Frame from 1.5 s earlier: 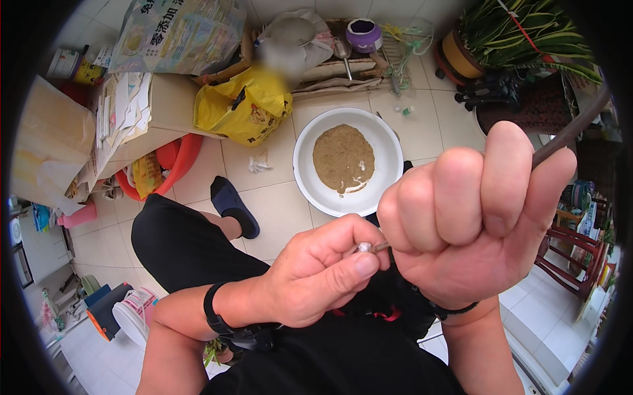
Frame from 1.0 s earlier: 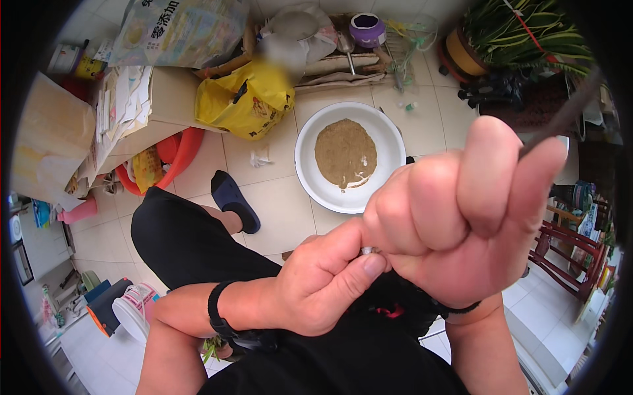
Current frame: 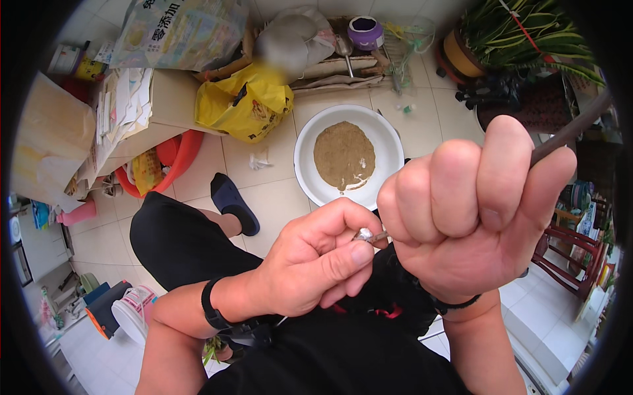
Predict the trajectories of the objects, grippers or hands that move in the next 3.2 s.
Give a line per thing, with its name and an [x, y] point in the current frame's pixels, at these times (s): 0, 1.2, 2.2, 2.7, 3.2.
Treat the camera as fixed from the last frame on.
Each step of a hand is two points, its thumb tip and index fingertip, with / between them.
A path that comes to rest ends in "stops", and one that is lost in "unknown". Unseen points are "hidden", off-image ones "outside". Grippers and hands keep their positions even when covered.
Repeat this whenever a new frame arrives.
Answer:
shiny metal tube: [362, 236] [367, 245] [364, 253] [365, 251] [366, 244]
thin dark rod: [539, 153] [553, 168] [540, 166] [542, 168] [555, 165]
left hand: [363, 241]/[381, 238] [372, 254]/[388, 255] [372, 263]/[394, 260] [373, 260]/[395, 254] [365, 247]/[390, 248]
right hand: [561, 148]/[496, 214] [578, 174]/[505, 232] [566, 160]/[493, 227] [565, 164]/[489, 230] [581, 166]/[514, 226]

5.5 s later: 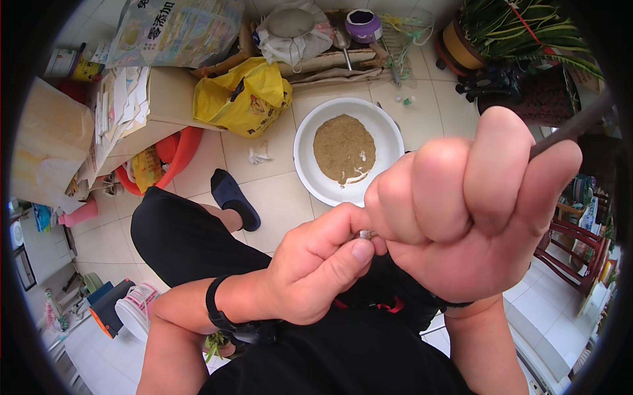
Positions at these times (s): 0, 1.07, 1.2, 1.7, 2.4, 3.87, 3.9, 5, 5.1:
shiny metal tube: [365, 235] [274, 301] [275, 299] [254, 292] [219, 260] [316, 177] [318, 179] [216, 263] [203, 271]
thin dark rod: [536, 149] [549, 88] [540, 84] [345, 108] [285, 201] [264, 205] stops
scissors with tan handles: [379, 104] [379, 104] [379, 104] [379, 104] [379, 104] [391, 127] [394, 127] [252, 170] [238, 181]
left hand: [360, 241]/[388, 235] [301, 216]/[274, 260] [297, 218]/[267, 258] [267, 211]/[246, 258] [215, 196]/[216, 236] [316, 148]/[337, 157] [321, 148]/[340, 156] [225, 166]/[244, 146] [202, 176]/[219, 161]
right hand: [562, 141]/[502, 199] [554, 94]/[517, 149] [549, 94]/[512, 148] [349, 125]/[352, 162] [291, 209]/[293, 206] [399, 138]/[400, 139] [402, 137]/[403, 140] [287, 210]/[287, 200] [280, 219]/[278, 208]

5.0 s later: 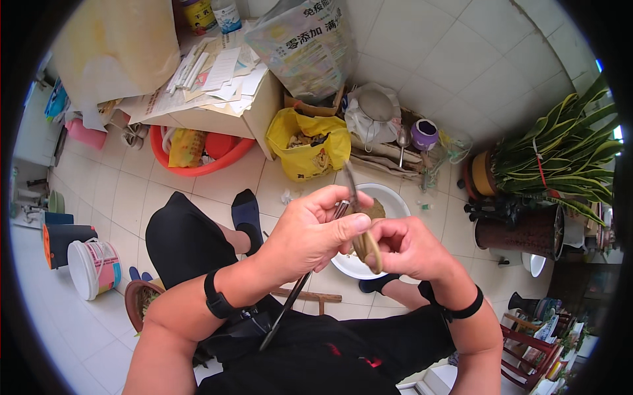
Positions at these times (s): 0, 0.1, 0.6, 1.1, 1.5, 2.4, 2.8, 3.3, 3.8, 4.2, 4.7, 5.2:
shiny metal tube: [303, 279] [296, 282] [293, 300] [308, 301] [314, 299] [320, 300] [322, 298] [325, 301] [326, 303] [323, 304] [325, 296] [326, 288]
scissors with tan handles: [359, 222] [348, 225] [391, 247] [384, 268] [383, 260] [389, 256] [389, 257] [390, 255] [388, 258] [389, 258] [404, 239] [384, 242]
left hand: [366, 214]/[369, 205] [355, 214]/[357, 208] [350, 237]/[365, 222] [364, 244]/[381, 230] [372, 241]/[387, 236] [379, 243]/[394, 239] [377, 241]/[392, 236] [378, 248]/[394, 245] [378, 250]/[394, 247] [379, 248]/[393, 248] [375, 242]/[387, 242] [363, 235]/[374, 242]
right hand: [369, 259]/[368, 252] [361, 264]/[359, 256] [368, 276]/[382, 270] [370, 291]/[388, 285] [373, 284]/[391, 276] [376, 275]/[398, 274] [377, 275]/[398, 274] [385, 278]/[402, 266] [390, 277]/[404, 270] [393, 268]/[407, 267] [396, 258]/[409, 262] [379, 255]/[394, 260]

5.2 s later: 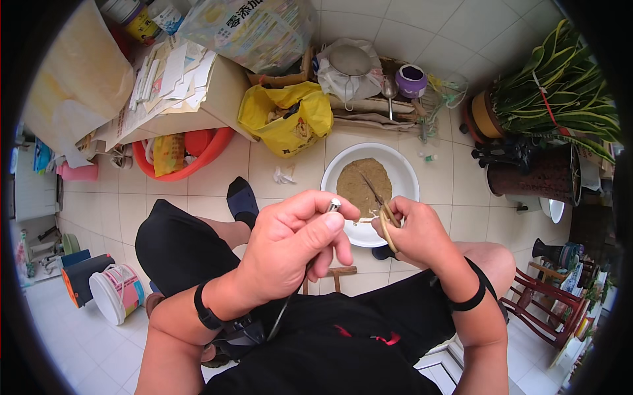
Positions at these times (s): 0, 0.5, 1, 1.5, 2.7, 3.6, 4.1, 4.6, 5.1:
shiny metal tube: [300, 281] [305, 280] [306, 283] [298, 268] [291, 267] [306, 246] [321, 221] [328, 213] [315, 209]
scissors with tan handles: [382, 207] [378, 224] [378, 221] [380, 203] [354, 217] [428, 193] [424, 188] [412, 186] [418, 184]
left hand: [334, 212]/[354, 217] [359, 230]/[360, 214] [363, 234]/[359, 223] [340, 214]/[349, 204] [301, 187]/[299, 246] [301, 190]/[293, 237] [311, 172]/[308, 207] [308, 164]/[307, 194] [307, 167]/[303, 193]
right hand: [377, 224]/[396, 227] [382, 242]/[394, 222] [386, 234]/[398, 224] [386, 216]/[399, 209] [362, 233]/[375, 222] [430, 204]/[439, 206] [421, 197]/[430, 198] [415, 194]/[419, 190] [419, 194]/[423, 187]

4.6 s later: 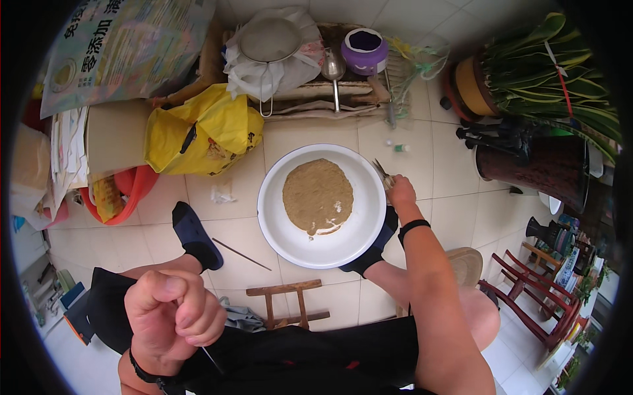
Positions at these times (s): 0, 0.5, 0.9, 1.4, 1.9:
shiny metal tube: [202, 346] [183, 347] [175, 342] [182, 348] [189, 339]
left hand: [170, 279]/[176, 322] [169, 284]/[169, 325] [162, 272]/[164, 319] [175, 263]/[176, 303] [183, 264]/[185, 303]
right hand: [389, 189]/[394, 182] [394, 189]/[399, 179] [397, 186]/[401, 182] [405, 178]/[408, 182] [397, 177]/[401, 182]

